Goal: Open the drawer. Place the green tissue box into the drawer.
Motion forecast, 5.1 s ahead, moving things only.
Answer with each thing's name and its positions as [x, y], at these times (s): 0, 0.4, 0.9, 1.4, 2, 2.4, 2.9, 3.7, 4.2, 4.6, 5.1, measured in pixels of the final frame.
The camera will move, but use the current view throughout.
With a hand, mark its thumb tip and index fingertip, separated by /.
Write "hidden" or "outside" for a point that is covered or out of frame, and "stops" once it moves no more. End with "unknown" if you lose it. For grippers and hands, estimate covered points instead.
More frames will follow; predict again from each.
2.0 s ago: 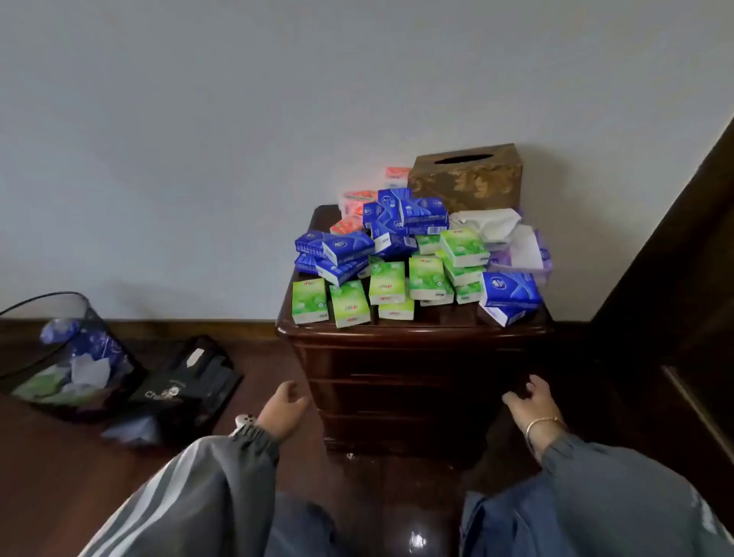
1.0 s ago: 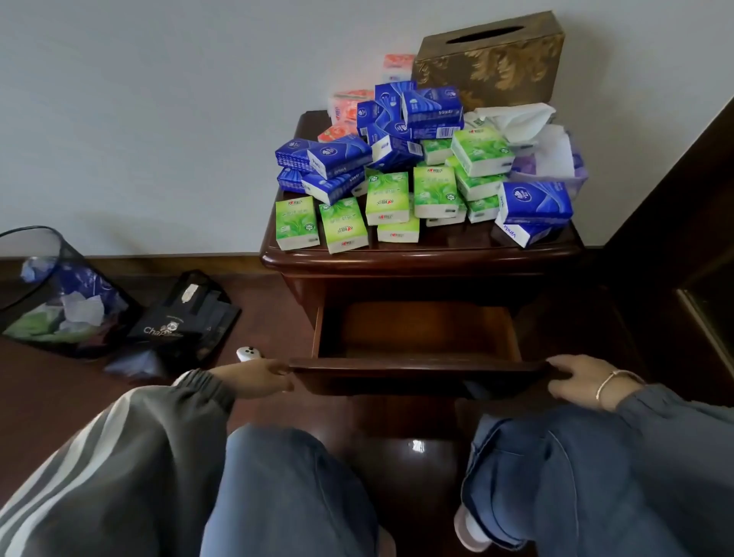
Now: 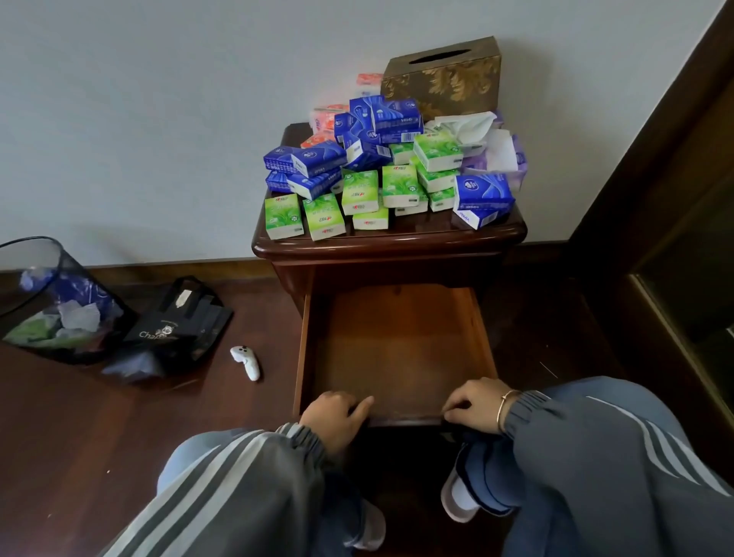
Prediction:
green tissue pack: [283, 216] [283, 216] [283, 216] [283, 222] [323, 205] [323, 208] [296, 236] [282, 247] [295, 268] [282, 339] [302, 359]
green tissue pack: [323, 216] [323, 216] [323, 216] [323, 216] [323, 216] [333, 221] [311, 225] [297, 233] [313, 252] [299, 323] [318, 344]
pair of green tissue packs: [364, 199] [364, 199] [364, 199] [364, 199] [364, 199] [364, 199] [362, 200] [358, 198] [361, 207] [387, 335] [403, 370]
left hand: [371, 396]/[348, 423] [363, 381]/[352, 412] [269, 202]/[249, 202] [301, 220]/[287, 221] [346, 214]/[312, 210] [350, 224]/[328, 216] [324, 242]/[322, 233] [308, 250]/[305, 237] [318, 267]/[323, 256] [303, 333]/[299, 327] [321, 354]/[320, 346]
right hand: [441, 410]/[438, 413] [438, 406]/[435, 402] [377, 201]/[386, 161] [363, 216]/[363, 179] [366, 206]/[361, 178] [365, 209]/[360, 183] [363, 204]/[362, 185] [377, 207]/[368, 187] [385, 229]/[371, 197] [413, 357]/[392, 329] [433, 379]/[416, 364]

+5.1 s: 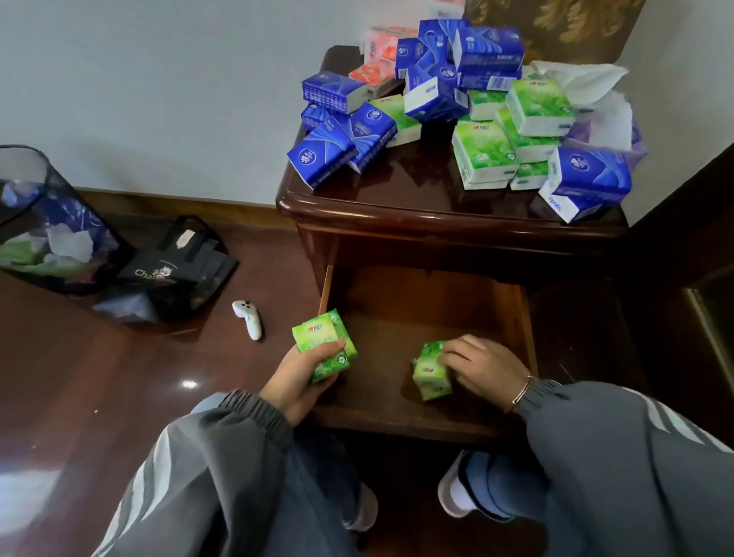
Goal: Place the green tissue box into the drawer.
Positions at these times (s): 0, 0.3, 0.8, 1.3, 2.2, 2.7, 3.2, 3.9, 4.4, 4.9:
green tissue pack: [320, 346] [322, 345] [267, 340] [279, 339] [328, 349] [321, 338] [333, 323] [385, 331] [388, 373] hidden
green tissue pack: [343, 334] [345, 334] [284, 329] [295, 327] [336, 328] [374, 340] [370, 358] [364, 347] [373, 381] [365, 383]
pair of green tissue packs: [432, 371] [431, 379] [406, 381] [340, 384] [334, 381] stops
left hand: [344, 343]/[341, 331] [346, 342]/[344, 331] [290, 336]/[282, 327] [300, 336]/[295, 329] [350, 355]/[356, 327] [325, 336]/[328, 329] [327, 327]/[317, 326] [359, 348]/[350, 358] [321, 345]/[317, 346] [318, 346]/[315, 343]
right hand: [465, 385]/[449, 365] [455, 380]/[436, 367] [404, 378]/[415, 358] [342, 380]/[353, 366] [347, 317]/[343, 313] [388, 320]/[385, 317] [387, 337]/[384, 333] [372, 338]/[390, 327] [376, 374]/[395, 357] [370, 393]/[369, 387]

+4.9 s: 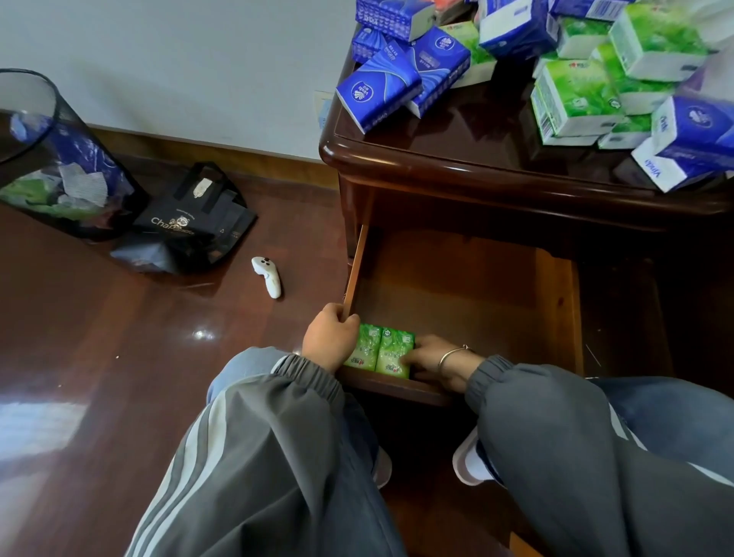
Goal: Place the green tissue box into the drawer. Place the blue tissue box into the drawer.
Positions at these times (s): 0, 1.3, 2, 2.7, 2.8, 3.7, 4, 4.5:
pair of blue tissue packs: [688, 140] [688, 140] [685, 153] [683, 156] [685, 155] [715, 169] [574, 279] [409, 300]
pair of blue tissue packs: [404, 78] [404, 78] [422, 63] [401, 71] [406, 57] [361, 152] [299, 264] [276, 258]
left hand: [351, 311]/[346, 307] [462, 183]/[457, 151] [448, 84]/[410, 26] [429, 86]/[374, 38] [447, 74]/[394, 27] [417, 172]/[360, 137] [335, 271]/[294, 264] [305, 260]/[272, 264]
right hand: [400, 362]/[398, 356] [648, 185]/outside [640, 198]/[690, 118] [644, 199]/[695, 128] [645, 199]/[696, 129] [679, 199]/outside [550, 311]/[579, 246] [406, 318]/[404, 280]

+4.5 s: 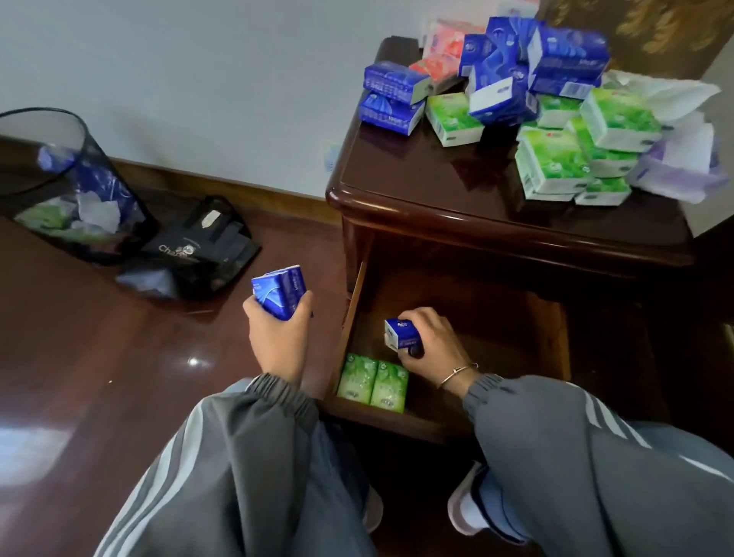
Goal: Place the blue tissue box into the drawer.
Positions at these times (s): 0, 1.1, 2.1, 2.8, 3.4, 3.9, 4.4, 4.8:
pair of blue tissue packs: [404, 335] [400, 342] [379, 330] [369, 337] stops
pair of blue tissue packs: [279, 291] [298, 291] [307, 291] [317, 295] [362, 309] [423, 333] [399, 342] [400, 344]
left hand: [306, 294]/[275, 297] [322, 292]/[298, 297] [330, 293]/[306, 299] [340, 296]/[314, 299] [383, 327]/[357, 305] [345, 324]/[338, 319] [348, 326]/[344, 315] [349, 327]/[346, 316]
right hand: [400, 353]/[399, 316] [416, 331]/[410, 319] [393, 322]/[399, 319] [374, 329]/[374, 334] [360, 300]/[363, 290] [429, 323]/[431, 312] [406, 328]/[409, 318] [406, 331]/[417, 313]

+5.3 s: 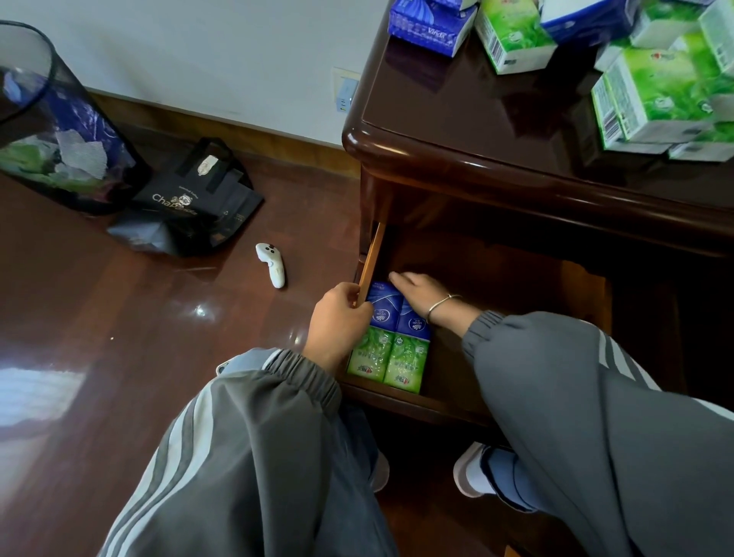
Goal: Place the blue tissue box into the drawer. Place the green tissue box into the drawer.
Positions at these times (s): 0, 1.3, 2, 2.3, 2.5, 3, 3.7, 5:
pair of green tissue packs: [651, 99] [651, 99] [665, 102] [592, 94] [562, 95] [563, 96] [566, 107] [365, 302]
pair of green tissue packs: [713, 57] [713, 57] [713, 57] [713, 57] [713, 57] [714, 50] outside [457, 361]
left hand: [364, 300]/[361, 287] [674, 66]/[588, 92] [707, 113]/[658, 112] [643, 95]/[573, 87] [593, 97]/[586, 80] [590, 108]/[586, 79] [605, 117]/[565, 92] [388, 306]/[384, 298]
right hand: [388, 274]/[391, 292] [722, 219]/outside [714, 225]/outside outside outside [690, 36]/outside outside [454, 359]/[459, 314]

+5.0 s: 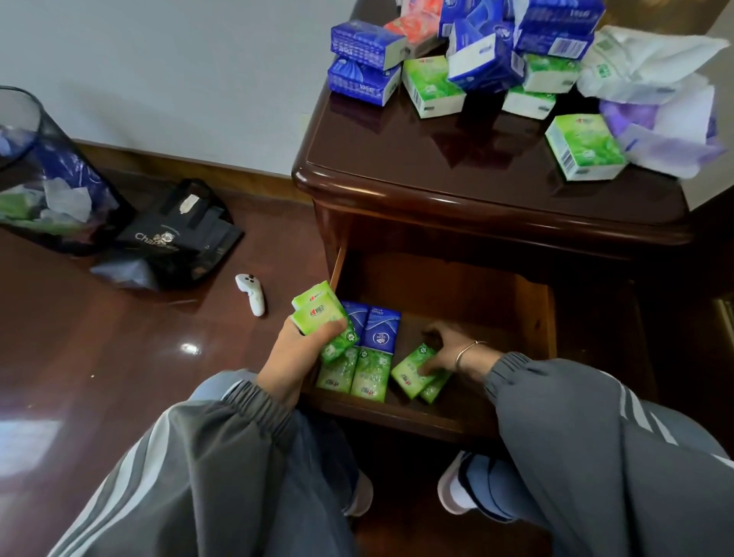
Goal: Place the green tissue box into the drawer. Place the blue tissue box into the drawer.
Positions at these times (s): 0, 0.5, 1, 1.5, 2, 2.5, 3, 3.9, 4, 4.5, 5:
pair of green tissue packs: [325, 319] [326, 319] [328, 320] [338, 325] [374, 356] [366, 335] [454, 382] [444, 391] [443, 392] [441, 391] [455, 401]
pair of green tissue packs: [421, 372] [408, 381] [409, 380] [405, 382] stops
left hand: [345, 322]/[343, 316] [348, 323]/[344, 315] [351, 325]/[337, 315] [365, 331]/[345, 315] [392, 350]/[396, 342] [364, 315]/[356, 322] [332, 325]/[332, 338] [330, 324]/[324, 323] [330, 324]/[323, 322] [333, 326]/[326, 325] [328, 289]/[336, 284]
right hand: [418, 371]/[424, 329] [408, 376]/[400, 348] [408, 373]/[414, 353] [407, 366]/[418, 352] [391, 332]/[379, 318] [366, 342]/[379, 328] [456, 380]/[464, 353] [447, 377]/[455, 349] [450, 381]/[461, 365] [444, 389]/[453, 384] [655, 239]/[660, 217]

